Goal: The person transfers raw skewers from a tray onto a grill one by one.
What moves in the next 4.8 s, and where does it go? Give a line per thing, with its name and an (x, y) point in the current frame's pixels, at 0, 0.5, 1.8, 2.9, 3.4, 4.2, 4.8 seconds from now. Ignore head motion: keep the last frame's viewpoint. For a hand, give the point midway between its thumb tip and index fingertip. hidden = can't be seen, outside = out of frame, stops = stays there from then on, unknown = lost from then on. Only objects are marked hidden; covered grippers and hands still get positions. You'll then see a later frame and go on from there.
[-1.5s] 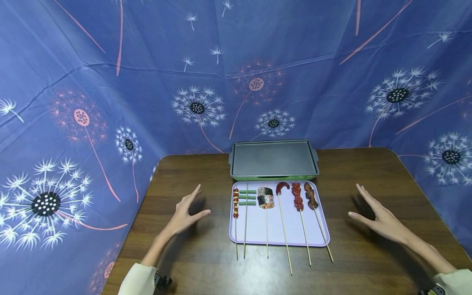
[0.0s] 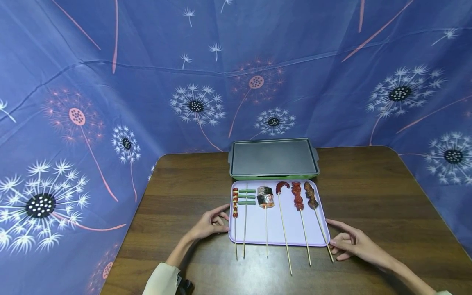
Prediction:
brown meat skewer: (313, 201) (312, 201) (319, 199) (342, 172) (335, 166) (314, 153) (310, 151)
right hand: (335, 233) (332, 239) (340, 244) (360, 211) (353, 204) (331, 189) (323, 185)

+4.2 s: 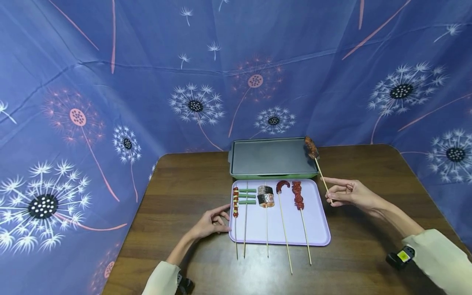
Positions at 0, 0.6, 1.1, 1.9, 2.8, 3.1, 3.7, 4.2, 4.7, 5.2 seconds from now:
right hand: (331, 189) (323, 184) (320, 185) (325, 191) (324, 230) (321, 242) (316, 250) (314, 250) (315, 249) (319, 251)

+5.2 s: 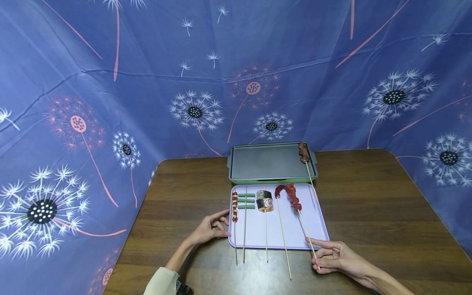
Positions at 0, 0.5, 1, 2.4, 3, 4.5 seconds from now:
red meat skewer: (295, 202) (289, 197) (291, 184) (293, 162) stops
right hand: (319, 255) (315, 251) (315, 234) (305, 193) (307, 192) (313, 208)

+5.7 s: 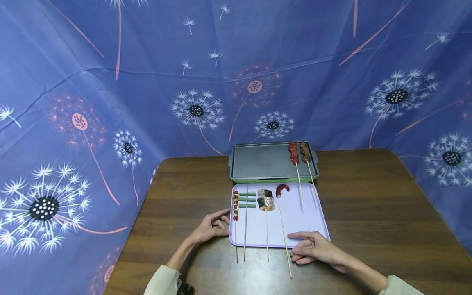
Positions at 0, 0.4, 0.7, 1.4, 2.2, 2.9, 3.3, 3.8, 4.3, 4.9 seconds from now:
curved dark red tentacle skewer: (279, 194) (279, 194) (278, 194) (279, 194) (270, 189) (272, 177) (275, 166) (277, 155) stops
right hand: (298, 247) (293, 251) (290, 252) (294, 250) (298, 254) (295, 237) (293, 222) (292, 208) (290, 198) (287, 193)

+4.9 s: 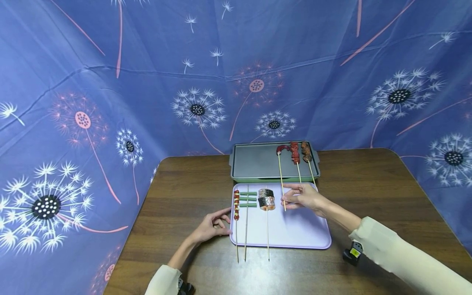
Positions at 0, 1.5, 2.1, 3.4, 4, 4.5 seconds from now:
left hand: (235, 223) (235, 223) (235, 222) (239, 250) stops
right hand: (288, 193) (296, 202) (326, 219) (332, 218) stops

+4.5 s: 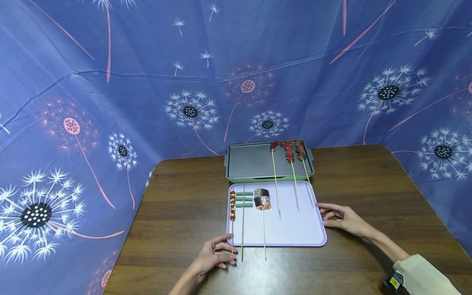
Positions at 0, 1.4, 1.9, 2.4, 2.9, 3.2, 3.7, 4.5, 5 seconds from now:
red and yellow striped skewer: (232, 212) (214, 202) (215, 191) (220, 174) (231, 168) (233, 165) stops
left hand: (237, 249) (218, 238) (218, 224) (224, 207) (234, 196) (237, 191) (239, 188) (238, 189) (234, 192)

